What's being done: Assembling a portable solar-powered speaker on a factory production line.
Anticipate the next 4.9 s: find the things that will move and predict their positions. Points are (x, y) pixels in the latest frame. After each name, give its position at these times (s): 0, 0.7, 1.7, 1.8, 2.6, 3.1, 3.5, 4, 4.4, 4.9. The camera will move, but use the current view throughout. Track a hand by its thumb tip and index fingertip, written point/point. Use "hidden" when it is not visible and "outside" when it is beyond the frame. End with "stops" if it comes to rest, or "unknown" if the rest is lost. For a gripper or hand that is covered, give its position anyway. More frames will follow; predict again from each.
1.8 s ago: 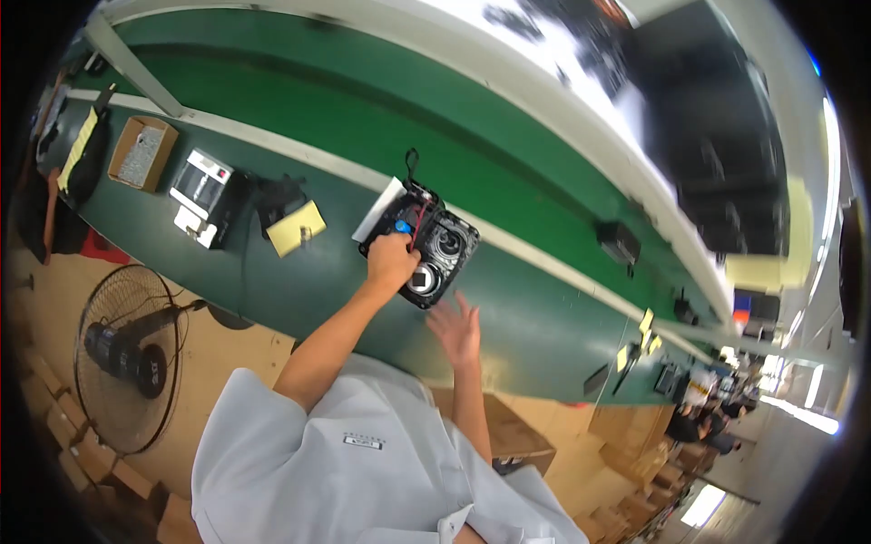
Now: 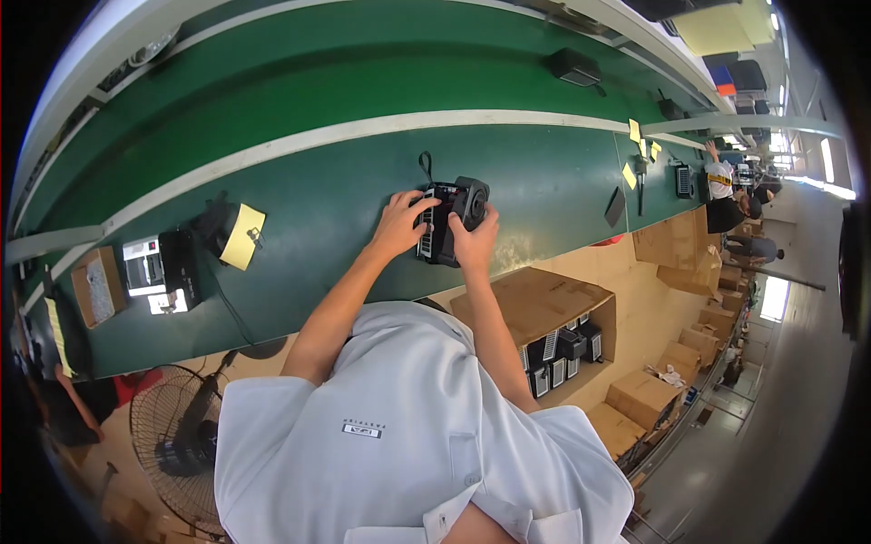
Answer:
black portable solar speaker with strap: (453, 222) (452, 223) (452, 219) (450, 219) (454, 221) (449, 223) (450, 231) (438, 249) (432, 236) (427, 238)
left hand: (425, 228)/(437, 202) (431, 233)/(436, 196) (429, 229)/(426, 190) (424, 225)/(424, 191) (425, 195)/(431, 191) (418, 179)/(421, 175) (439, 229)/(407, 202) (449, 263)/(474, 227) (428, 253)/(473, 240) (411, 201)/(400, 205)
right hand: (453, 217)/(487, 205) (445, 225)/(480, 204) (433, 227)/(474, 199) (432, 229)/(473, 198) (433, 230)/(465, 194) (433, 234)/(458, 200) (439, 180)/(450, 167) (477, 219)/(477, 209) (475, 243)/(473, 240) (467, 220)/(465, 220)

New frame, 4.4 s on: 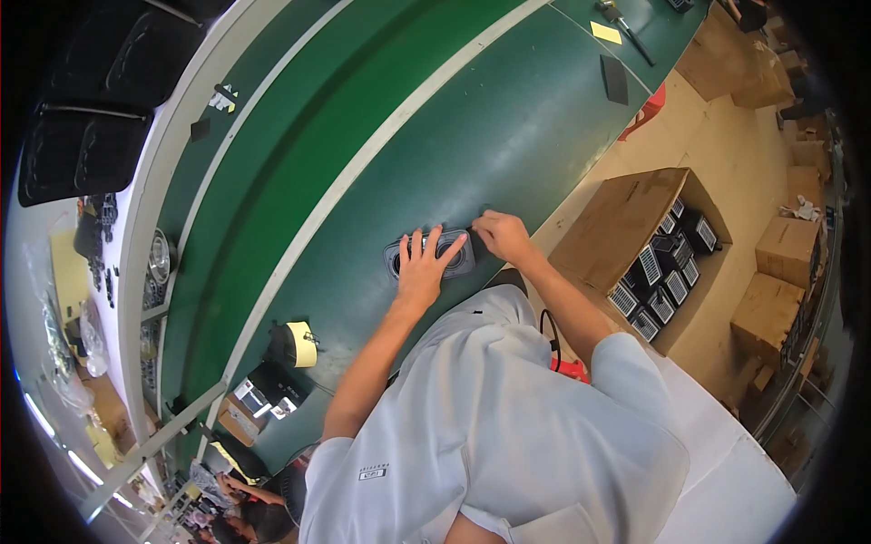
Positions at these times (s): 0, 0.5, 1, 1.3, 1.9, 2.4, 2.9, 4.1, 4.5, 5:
black portable solar speaker with strap: (429, 256) (430, 258) (434, 249) (423, 262) (426, 306) (427, 308) (428, 337) (415, 348) (406, 328) (398, 344)
left hand: (436, 272)/(465, 236) (393, 238)/(392, 244) (389, 252)/(391, 251) (394, 273)/(374, 264) (454, 334)/(388, 283) (452, 337)/(387, 292) (442, 368)/(399, 309) (423, 365)/(409, 310) (417, 360)/(385, 301) (430, 372)/(358, 320)
right hand: (477, 232)/(475, 230) (454, 217)/(458, 214) (465, 208)/(472, 203) (439, 257)/(445, 221) (440, 277)/(451, 272) (433, 276)/(445, 274) (428, 313)/(437, 321) (441, 319)/(438, 318) (434, 356)/(424, 254) (410, 383)/(382, 298)

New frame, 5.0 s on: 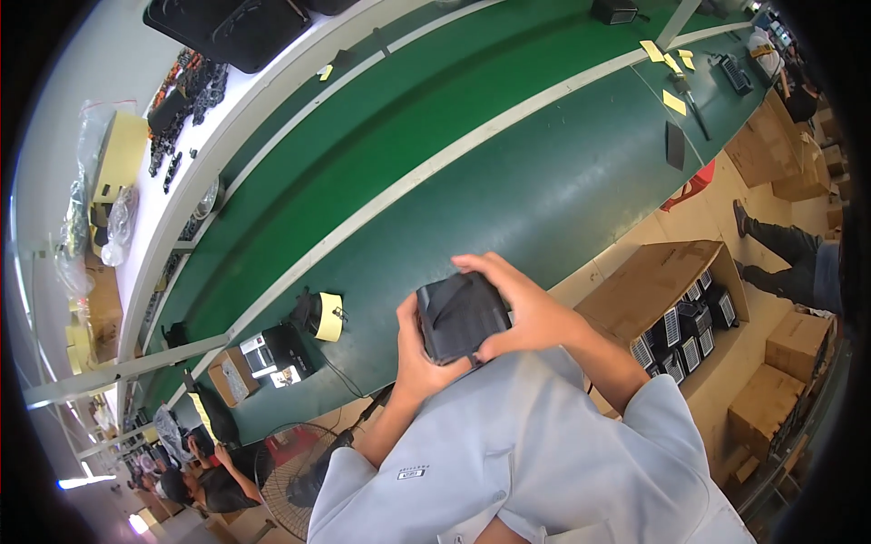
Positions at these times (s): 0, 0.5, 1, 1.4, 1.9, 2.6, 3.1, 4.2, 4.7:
black portable solar speaker with strap: (461, 317) (479, 340) (474, 345) (469, 313) (452, 304) (393, 98) (395, 101) (435, 81) (435, 81)
left hand: (479, 356)/(423, 289) (495, 364)/(427, 294) (494, 365)/(426, 304) (491, 350)/(429, 279) (454, 290)/(428, 278) (437, 318)/(433, 322) (444, 306)/(444, 304) (383, 306)/(375, 328) (386, 309)/(375, 328)
right hand: (472, 351)/(460, 268) (511, 285)/(476, 287) (512, 285)/(476, 292) (501, 249)/(470, 267) (464, 249)/(449, 247) (404, 113)/(373, 89) (401, 132)/(394, 114) (523, 228)/(535, 202) (516, 228)/(515, 249)

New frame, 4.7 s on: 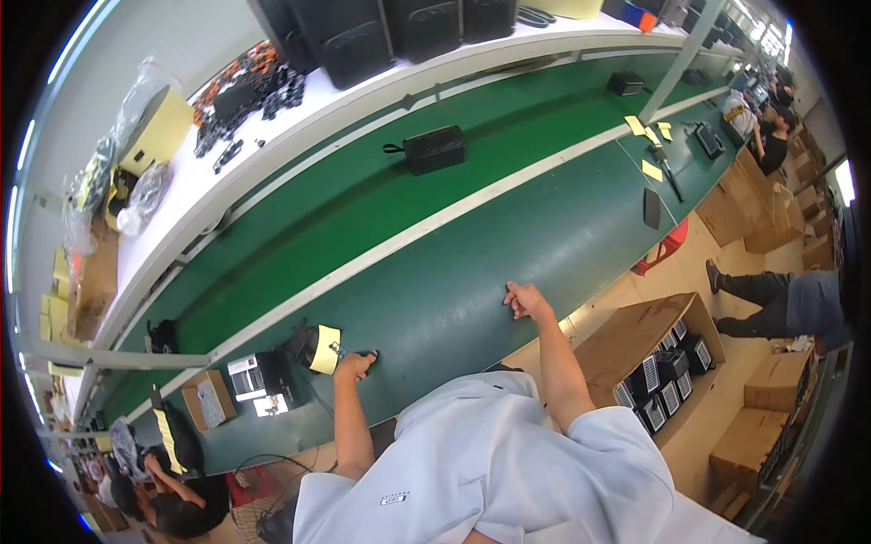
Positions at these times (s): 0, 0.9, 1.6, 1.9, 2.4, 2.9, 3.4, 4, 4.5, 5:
left hand: (377, 352)/(364, 370) (368, 356)/(352, 369) (370, 359)/(351, 370) (372, 356)/(352, 359) (373, 353)/(352, 361) (369, 360)/(347, 361) (368, 360)/(354, 366) stops
right hand: (508, 282)/(505, 301) (500, 285)/(492, 302) (497, 288)/(490, 304) (500, 286)/(492, 300) (487, 298)/(485, 317) (556, 283)/(540, 300) stops

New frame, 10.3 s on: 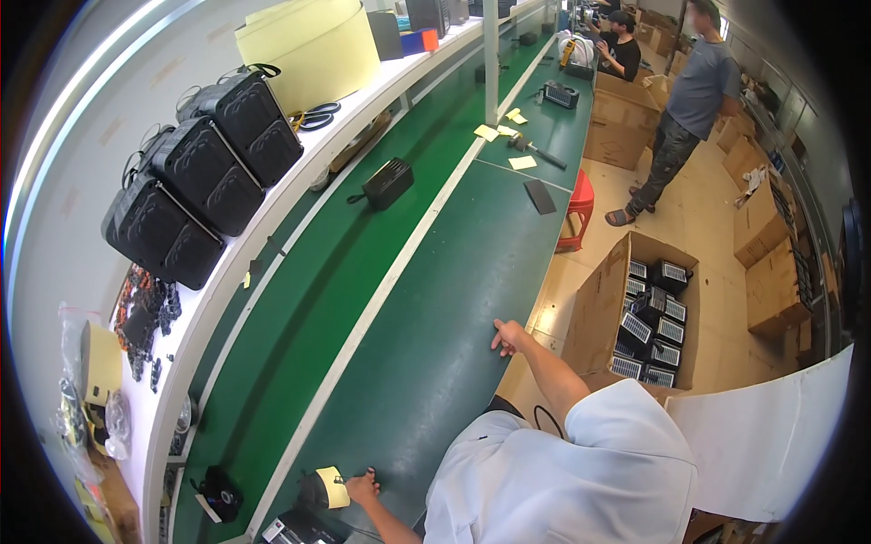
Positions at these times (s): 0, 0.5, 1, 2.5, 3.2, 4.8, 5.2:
left hand: (370, 468)/(372, 481) (369, 472)/(366, 477) (361, 473)/(363, 472) (357, 472)/(365, 473) (363, 463)/(373, 467) (318, 464)/(321, 455) (247, 469)/(238, 471)
right hand: (495, 319)/(491, 346) (496, 319)/(492, 346) (496, 319)/(492, 345) (498, 319)/(496, 346) (504, 308)/(506, 332) (501, 317)/(513, 321) (436, 377)/(448, 381)

